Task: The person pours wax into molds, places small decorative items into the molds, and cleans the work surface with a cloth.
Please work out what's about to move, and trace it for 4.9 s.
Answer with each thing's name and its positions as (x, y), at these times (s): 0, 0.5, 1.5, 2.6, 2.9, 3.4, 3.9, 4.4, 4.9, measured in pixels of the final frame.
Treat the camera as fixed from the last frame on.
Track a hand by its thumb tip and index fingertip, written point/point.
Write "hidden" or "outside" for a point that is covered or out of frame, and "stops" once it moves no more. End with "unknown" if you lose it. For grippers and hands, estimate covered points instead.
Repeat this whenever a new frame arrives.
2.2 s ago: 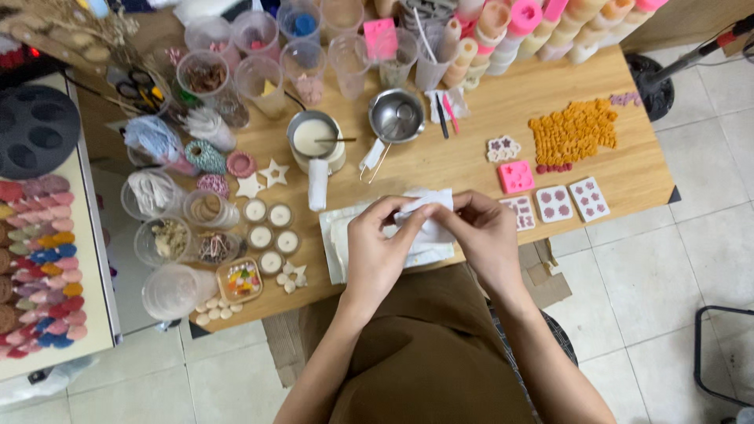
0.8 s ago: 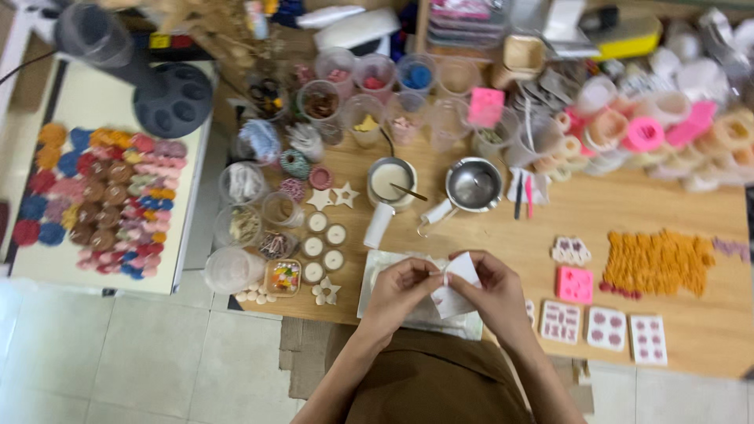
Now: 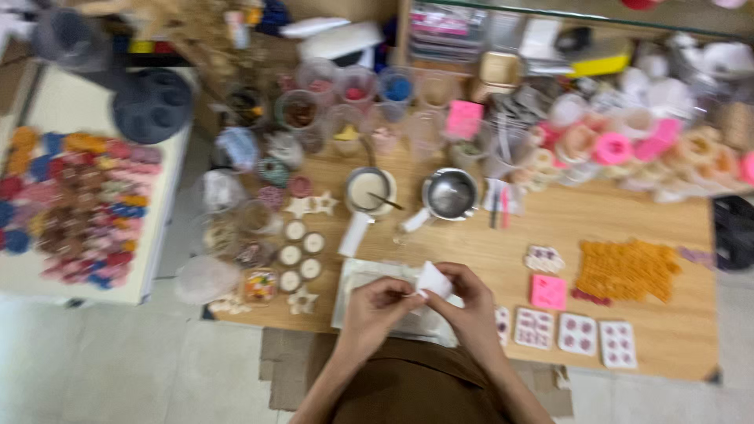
white cleaning wipe: (431, 283) (452, 315) (444, 313) (442, 308) (445, 312) (453, 310) (437, 313) (440, 320) (442, 295)
left hand: (417, 300)/(415, 296) (445, 319)/(449, 316) (419, 293)/(426, 297) (436, 301)/(439, 299) (437, 315)/(434, 308) (437, 315)/(432, 310) (432, 324)/(424, 325) (432, 307)/(429, 303) (431, 284)/(430, 280)
right hand: (426, 297)/(433, 271) (450, 316)/(452, 290) (450, 314)/(448, 287) (449, 308)/(450, 299) (447, 317)/(445, 303) (445, 309)/(452, 296) (438, 321)/(445, 298) (441, 305)/(441, 294) (435, 284)/(438, 268)

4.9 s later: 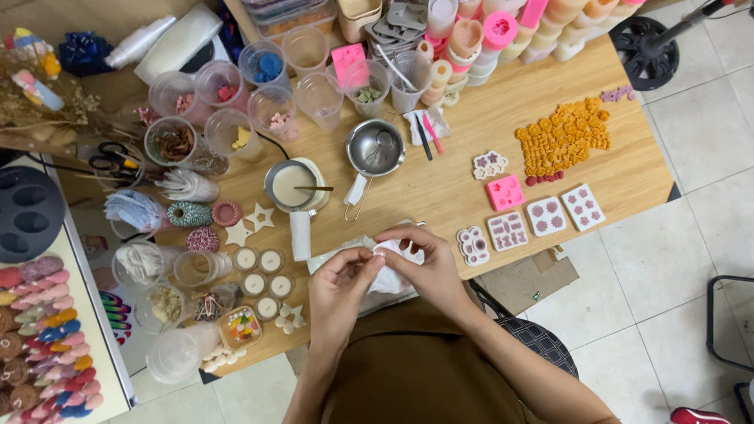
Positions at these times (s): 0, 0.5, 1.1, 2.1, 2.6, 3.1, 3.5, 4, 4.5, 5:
white cleaning wipe: (395, 265) (394, 264) (391, 250) (396, 249) (410, 256) (404, 264) (435, 241) (398, 293) (389, 303) (395, 281)
thin pale stick: hidden hidden hidden hidden hidden hidden (374, 237) (389, 271) (370, 274) (376, 255)
left hand: (379, 261)/(377, 257) (368, 261)/(384, 252) (371, 253)/(374, 242) (381, 236)/(384, 229) (346, 217)/(383, 215) (354, 224)/(396, 216) (375, 244)/(380, 228) (372, 282)/(374, 277) (370, 278)/(365, 284) (366, 267)/(363, 272)
right hand: (384, 258)/(380, 240) (411, 237)/(391, 213) (403, 224)/(402, 229) (409, 236)/(403, 225) (416, 242)/(412, 243) (402, 242)/(413, 246) (445, 227)/(460, 233) (391, 284)/(392, 281) (387, 275)/(399, 278) (398, 249)/(399, 255)

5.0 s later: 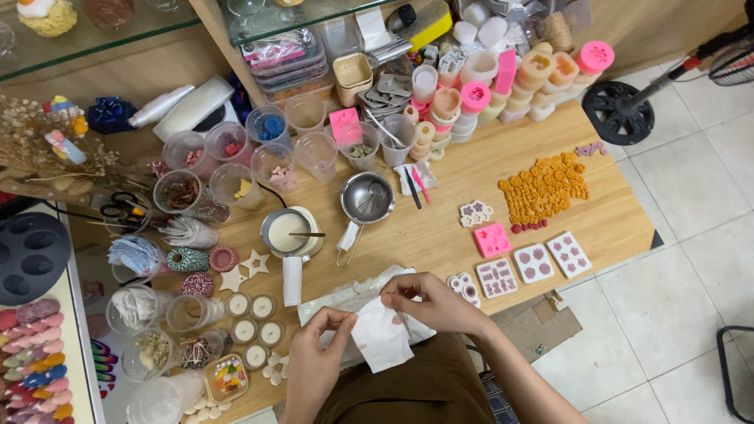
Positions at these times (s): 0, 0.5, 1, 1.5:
white cleaning wipe: (381, 333) (403, 270) (475, 174) (455, 165)
thin pale stick: (363, 308) (369, 290) (375, 274) (376, 271)
left hand: (353, 320)/(350, 324) (358, 281)/(360, 277) stops
right hand: (382, 301)/(385, 307) (405, 268)/(400, 262) (485, 164)/(483, 163) (460, 182)/(451, 164)

